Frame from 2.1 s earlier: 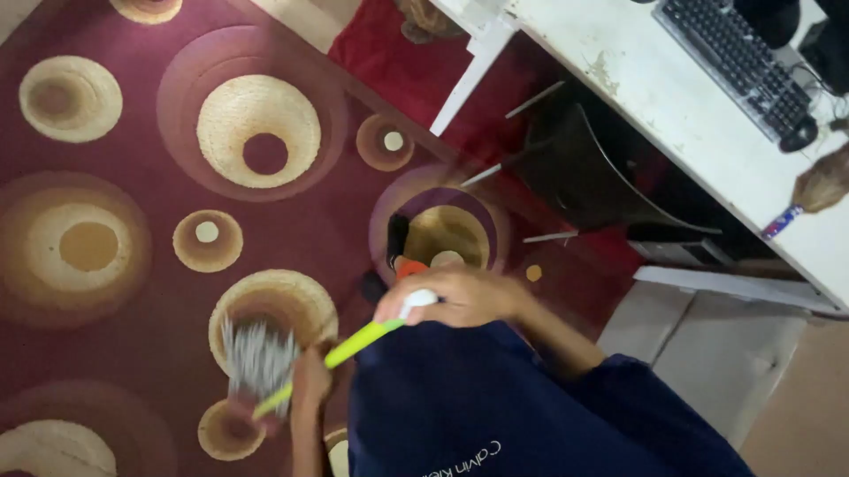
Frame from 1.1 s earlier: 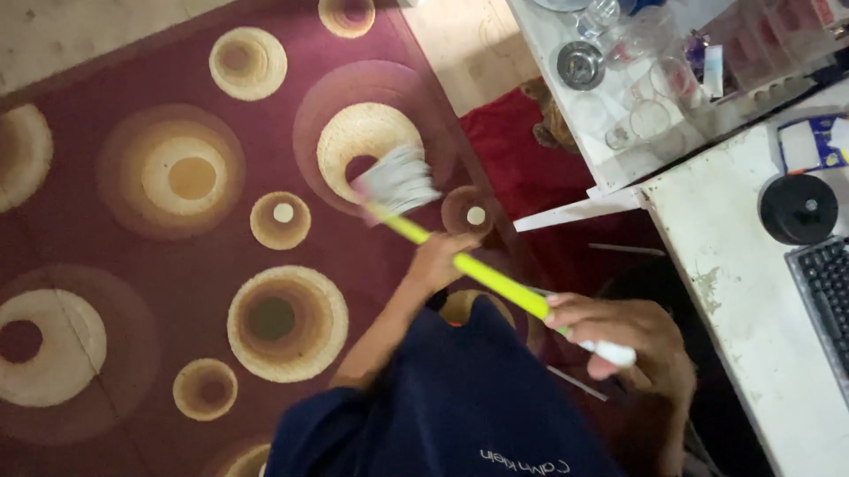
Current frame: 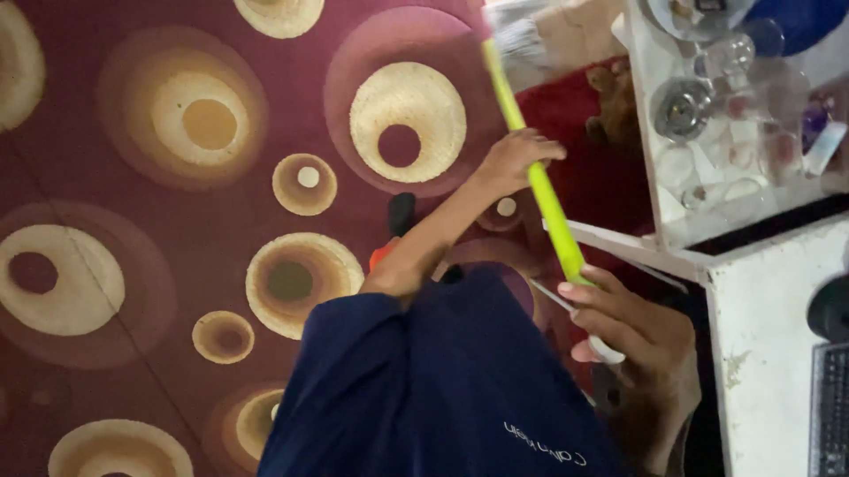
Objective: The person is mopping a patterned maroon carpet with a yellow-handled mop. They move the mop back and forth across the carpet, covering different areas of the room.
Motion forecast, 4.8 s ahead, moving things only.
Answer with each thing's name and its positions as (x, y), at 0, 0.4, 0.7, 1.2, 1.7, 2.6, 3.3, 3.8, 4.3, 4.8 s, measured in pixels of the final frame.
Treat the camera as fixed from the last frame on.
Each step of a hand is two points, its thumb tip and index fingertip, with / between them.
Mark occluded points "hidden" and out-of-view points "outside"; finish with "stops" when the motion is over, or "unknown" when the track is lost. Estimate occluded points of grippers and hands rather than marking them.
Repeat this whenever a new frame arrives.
yellow-handled string mop: (539, 180) (335, 225) (417, 177) (463, 178) (311, 355) (332, 332) (233, 212) (177, 170) (206, 193) outside
left hand: (544, 166)/(559, 162) (324, 229)/(334, 212) (416, 183)/(427, 167) (483, 157)/(498, 150) (311, 336)/(319, 325) (359, 285)/(349, 271) (311, 199)/(308, 173) (268, 169)/(267, 151) (258, 218)/(254, 194) (467, 28)/(481, 4)
right hand: (563, 344)/(578, 317) (478, 239)/(455, 231) (563, 260)/(540, 240) (512, 334)/(508, 316) (400, 386)/(388, 366) (424, 469)/(409, 425) (216, 333)/(202, 290) (62, 275)/(118, 237) (221, 146)/(225, 139) (406, 129)/(384, 43)

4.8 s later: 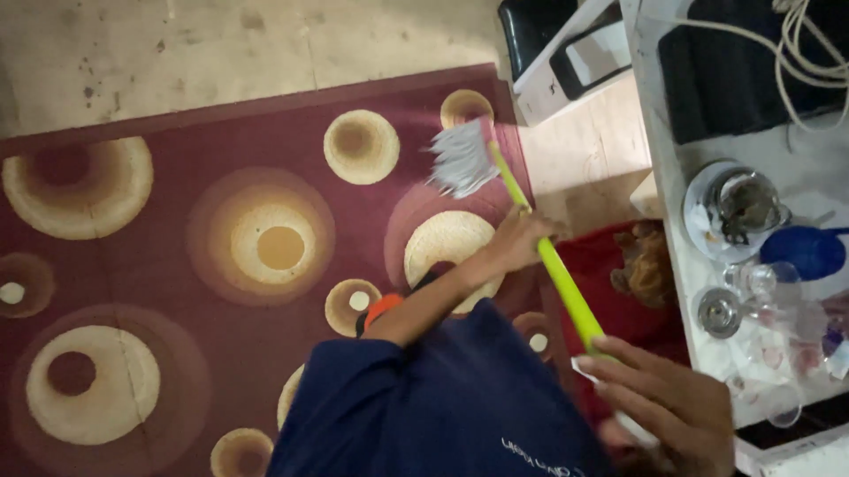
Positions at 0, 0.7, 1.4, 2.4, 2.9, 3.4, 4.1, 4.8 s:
yellow-handled string mop: (548, 252) (387, 208) (523, 95) (519, 132) (367, 269) (276, 243) (145, 289) (74, 99)
left hand: (554, 247)/(569, 235) (360, 233)/(372, 212) (519, 130)/(529, 125) (520, 156)/(530, 144) (378, 262)/(377, 251) (317, 240)/(312, 226) (245, 278)/(225, 262) (191, 108)/(166, 85)
right hand: (602, 437)/(597, 385) (525, 209)/(505, 203) (613, 132)/(605, 122) (555, 225)/(557, 178) (493, 289)/(468, 272) (314, 226)/(311, 205) outside/(72, 218) outside

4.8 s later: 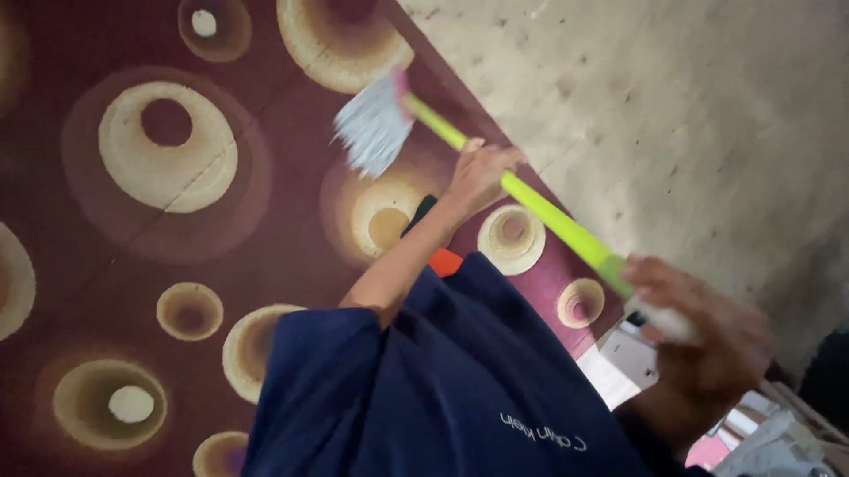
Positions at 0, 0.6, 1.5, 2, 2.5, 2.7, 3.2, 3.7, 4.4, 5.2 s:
yellow-handled string mop: (513, 186) (380, 192) outside (186, 85) outside outside outside outside outside (119, 62)
left hand: (512, 184)/(525, 165) (377, 213)/(375, 191) outside (229, 140)/(216, 124) outside outside (221, 32)/(213, 7) outside outside (168, 52)/(156, 33)
right hand: (649, 337)/(629, 292) (531, 159)/(504, 157) outside outside outside outside outside outside outside outside

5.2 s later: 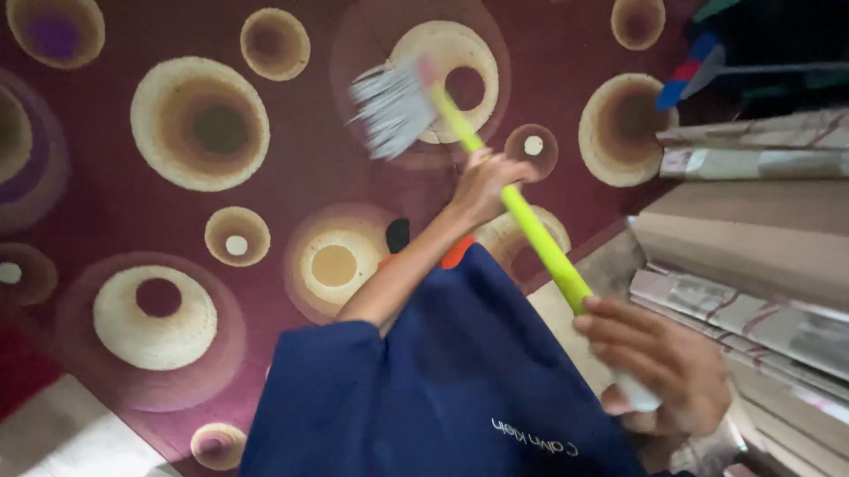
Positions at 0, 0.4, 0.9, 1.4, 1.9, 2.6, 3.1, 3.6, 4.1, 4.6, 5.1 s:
yellow-handled string mop: (513, 200) (490, 118) (356, 108) outside outside outside outside outside outside outside outside
left hand: (517, 186)/(531, 185) (496, 133)/(512, 121) (355, 153)/(354, 132) outside (246, 48)/(255, 40) outside outside outside outside outside outside
right hand: (613, 415)/(597, 350) (595, 233)/(570, 199) (518, 25)/(489, 37) outside outside outside outside outside outside outside outside

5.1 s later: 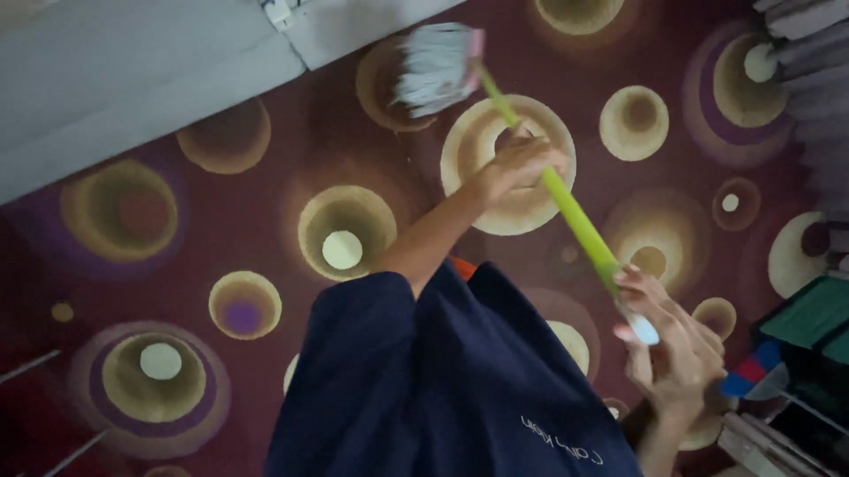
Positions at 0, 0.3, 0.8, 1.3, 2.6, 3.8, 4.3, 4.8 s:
yellow-handled string mop: (553, 183) (479, 144) (325, 153) (495, 72) (664, 65) (760, 35) (642, 239) (676, 232)
left hand: (543, 180)/(561, 158) (477, 145)/(488, 140) (327, 180)/(335, 163) (519, 93)/(530, 95) (630, 103)/(650, 102) (686, 85)/(697, 92) (604, 241)/(598, 251) (627, 258)/(622, 267)
right hand: (605, 327)/(611, 296) (596, 229)/(586, 216) (438, 137)/(421, 131) (462, 211)/(472, 164) (689, 100)/(685, 94) outside (644, 329)/(656, 317) (697, 232)/(719, 236)

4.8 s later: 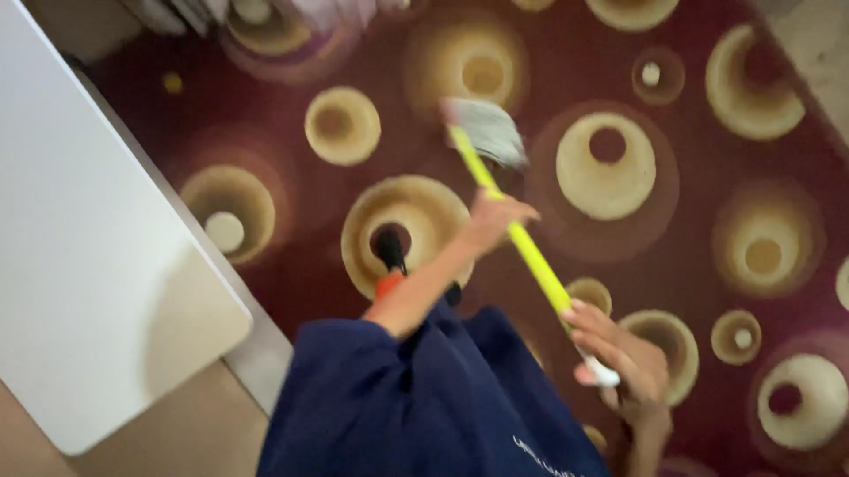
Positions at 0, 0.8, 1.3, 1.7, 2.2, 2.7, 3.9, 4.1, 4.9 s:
yellow-handled string mop: (519, 236) (504, 189) (371, 195) (451, 248) (570, 288) (451, 329) (481, 330) (554, 331) (531, 402)
left hand: (526, 217)/(536, 219) (504, 180)/(524, 181) (374, 202)/(382, 189) (444, 243)/(444, 246) (571, 266)/(569, 276) (423, 322)/(427, 323) (445, 329)/(454, 326) (525, 320)/(529, 318) (505, 373)/(500, 373)
right hand: (578, 367)/(575, 335) (561, 304)/(560, 273) (449, 239)/(437, 224) (568, 311)/(555, 296) (595, 447)/(604, 416) (575, 376)/(559, 364) (616, 350)/(592, 339) (737, 401)/(719, 386) outside/(659, 476)

